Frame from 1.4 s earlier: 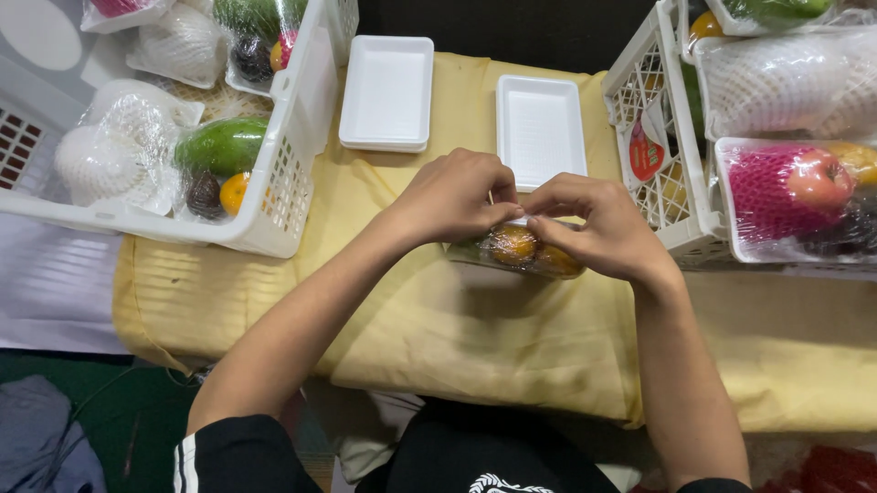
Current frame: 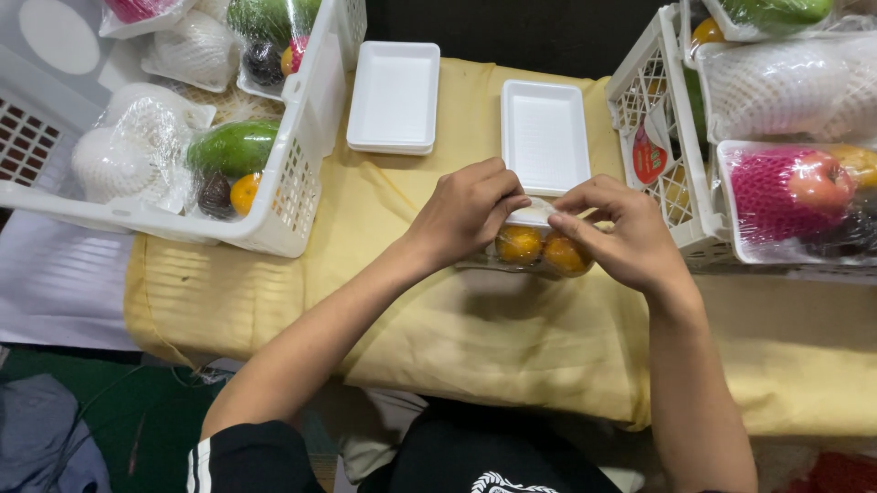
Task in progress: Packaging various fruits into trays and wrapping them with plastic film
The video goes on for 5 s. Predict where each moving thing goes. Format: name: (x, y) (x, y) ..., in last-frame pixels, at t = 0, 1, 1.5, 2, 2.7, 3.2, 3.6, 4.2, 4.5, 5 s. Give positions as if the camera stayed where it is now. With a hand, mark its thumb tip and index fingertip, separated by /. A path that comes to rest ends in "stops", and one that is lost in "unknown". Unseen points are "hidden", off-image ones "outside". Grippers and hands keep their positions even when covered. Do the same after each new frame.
left hand: (525, 199)/(511, 203) (524, 214)/(512, 220) (524, 216)/(508, 221) (522, 219)/(507, 224) (524, 216)/(513, 226) (520, 204)/(517, 209) (521, 216)/(520, 220) (518, 216)/(515, 223) stops
right hand: (554, 218)/(553, 206) (603, 229)/(586, 227) (598, 209)/(597, 211) (593, 243)/(600, 236) (571, 213)/(573, 225) (572, 218)/(574, 228) (573, 218)/(573, 226) (575, 222)/(561, 212) (571, 220)/(557, 216) (573, 228)/(574, 212)

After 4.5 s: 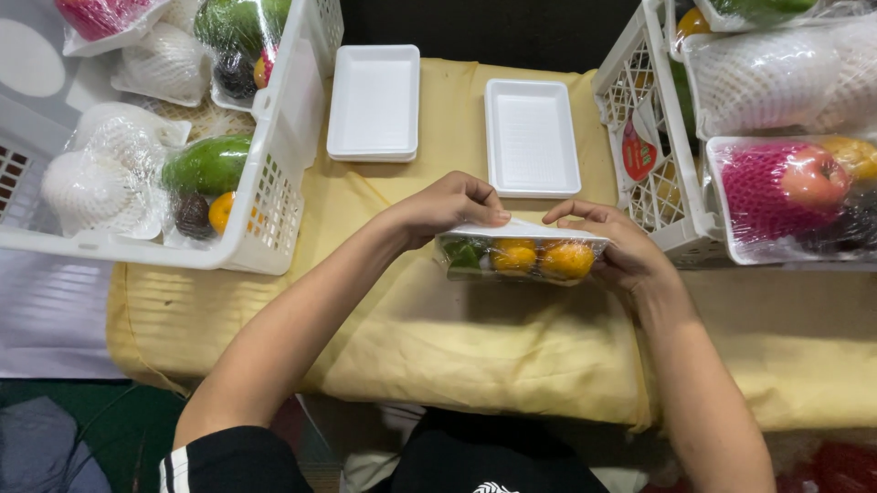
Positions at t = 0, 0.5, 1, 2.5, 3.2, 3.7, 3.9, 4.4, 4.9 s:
wrapped tray of starfruit, oranges and dark fruit: (521, 252) (518, 258) (514, 263) (513, 255) (513, 254) (518, 257) (525, 246) (548, 176) (536, 194)
left hand: (505, 225)/(502, 230) (501, 228)/(500, 236) (504, 233)/(496, 240) (510, 212)/(503, 217) (504, 222)/(494, 231) (488, 199)/(485, 208) (457, 175)/(470, 183) (523, 237)/(513, 197) (523, 231)/(496, 194)
right hand: (559, 225)/(545, 221) (562, 232)/(562, 216) (517, 261)/(515, 255) (504, 271)/(511, 227) (505, 283)/(518, 234) (508, 285)/(529, 242) (517, 270)/(536, 232) (567, 179)/(562, 188) (568, 205)/(583, 172)

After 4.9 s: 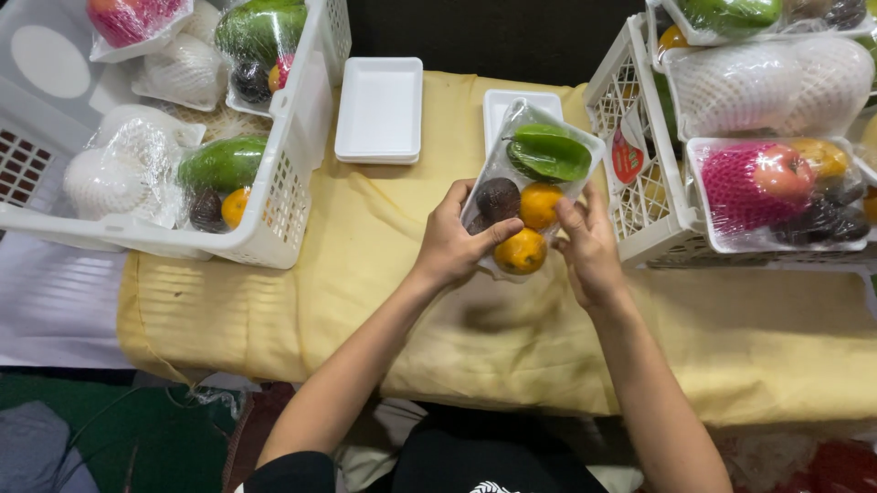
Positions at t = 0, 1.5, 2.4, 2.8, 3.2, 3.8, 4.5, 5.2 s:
wrapped tray of starfruit, oranges and dark fruit: (532, 189) (499, 261) (496, 256) stops
left hand: (520, 222)/(495, 189) (474, 283)/(474, 229) (519, 226)/(520, 228) (534, 223)/(525, 216) (540, 220)/(532, 214) (505, 228)/(488, 228) (505, 212)/(493, 215) (499, 227)/(508, 218)
right hand: (561, 198)/(575, 170) (544, 227)/(534, 210) (554, 202)/(538, 196) (546, 212)/(541, 200) (539, 226)/(537, 230) (546, 210)/(545, 213) (552, 204)/(550, 204) (542, 227)/(536, 214)

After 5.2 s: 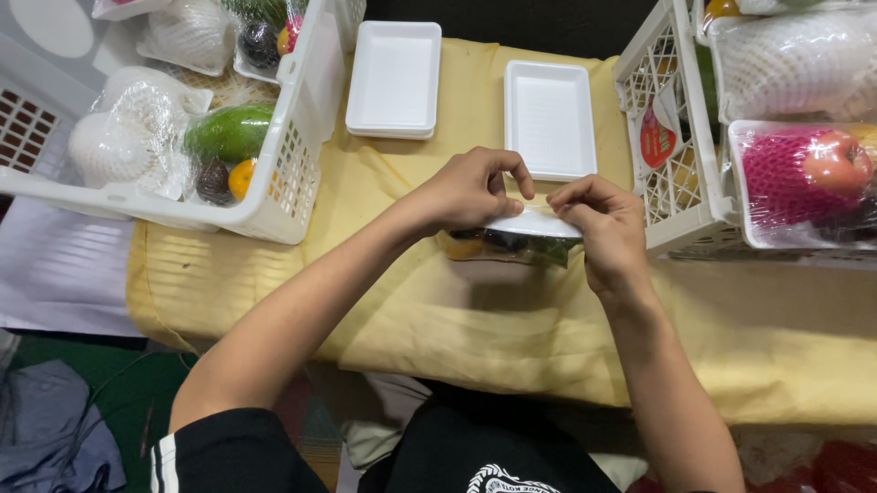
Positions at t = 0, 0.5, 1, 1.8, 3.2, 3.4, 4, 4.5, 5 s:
wrapped tray of starfruit, oranges and dark fruit: (511, 237) (513, 237) (515, 234) (523, 226) (516, 231) (520, 226) (522, 227) (524, 242) (558, 227)
left hand: (516, 210)/(526, 201) (519, 200)/(532, 200) (518, 198)/(531, 203) (479, 185)/(471, 186) (483, 192)/(476, 203) (476, 161)/(485, 166) (444, 185)/(488, 178) (490, 262)/(471, 178) (503, 244)/(483, 196)
right hand: (561, 212)/(556, 198) (575, 212)/(545, 199) (557, 226)/(542, 196) (551, 219)/(543, 193) (560, 217)/(543, 193) (557, 214)/(544, 194) (568, 204)/(554, 189) (603, 210)/(563, 215) (602, 309)/(598, 232)

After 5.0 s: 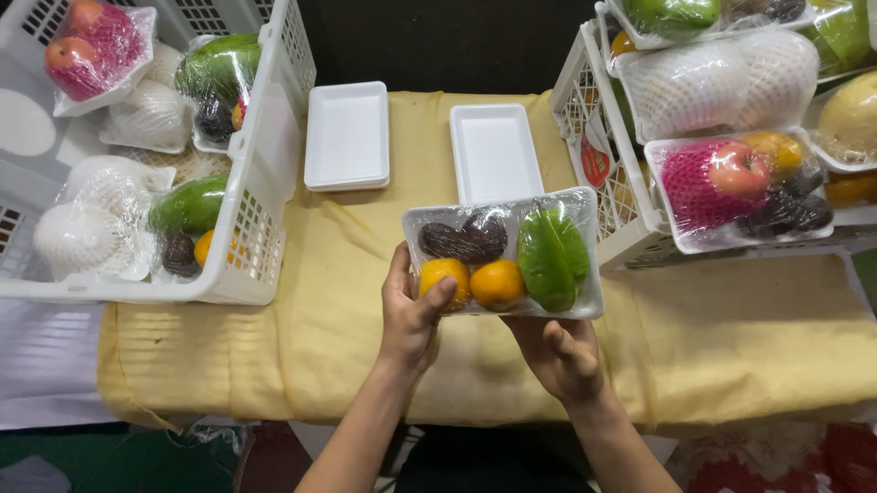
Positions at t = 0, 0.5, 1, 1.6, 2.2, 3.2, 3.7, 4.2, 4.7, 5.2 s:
wrapped tray of starfruit, oranges and dark fruit: (503, 255) (508, 274) (500, 255) (504, 264) (508, 287) (711, 210) (841, 105) (825, 106) (799, 102) (799, 102)
left hand: (454, 277)/(433, 234) (456, 292)/(439, 249) (443, 273)/(428, 241) (441, 275)/(441, 256) (451, 293)/(462, 278) (618, 331)/(592, 175) (748, 196)/(729, 75) (755, 202)/(713, 85) (578, 345)/(619, 241) (376, 317)/(378, 250)
right hand: (552, 328)/(540, 254) (640, 309)/(616, 216) (571, 314)/(586, 290) (570, 305)/(583, 299) (562, 319)/(572, 296) (822, 265)/outside outside outside (822, 283)/(812, 211) (509, 317)/(491, 272)

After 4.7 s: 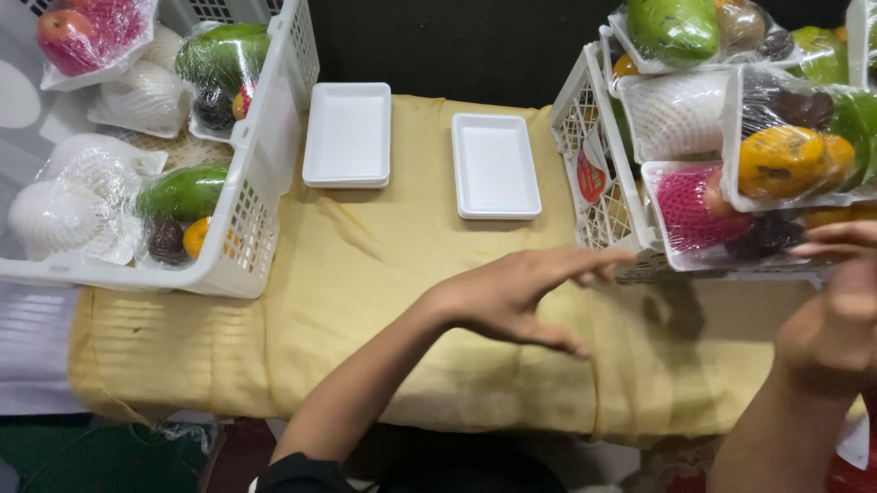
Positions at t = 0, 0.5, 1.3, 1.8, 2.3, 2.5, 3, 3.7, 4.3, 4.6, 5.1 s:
wrapped tray of two fruits in white foam nets: (82, 203) (82, 203) (82, 203) (90, 196) (76, 174) (64, 168) outside (428, 236) (471, 256) stops
left hand: (583, 354)/(628, 254) (387, 315)/(395, 248) (119, 210)/(40, 218) (121, 214)/(38, 215) (96, 183)/outside (90, 174)/outside (36, 157)/outside (396, 295)/(404, 203) (452, 277)/(466, 240) (459, 306)/(467, 224) (480, 258)/(466, 203)
right hand: (816, 306)/(808, 237) (515, 322)/(500, 277) (503, 261)/(495, 241) (510, 255)/(503, 241) (512, 253)/(504, 239) (515, 249)/(508, 237) (517, 251)/(508, 239) (527, 236)/(511, 218) (500, 252)/(522, 207) (502, 246)/(519, 216) (508, 207)/(506, 203)

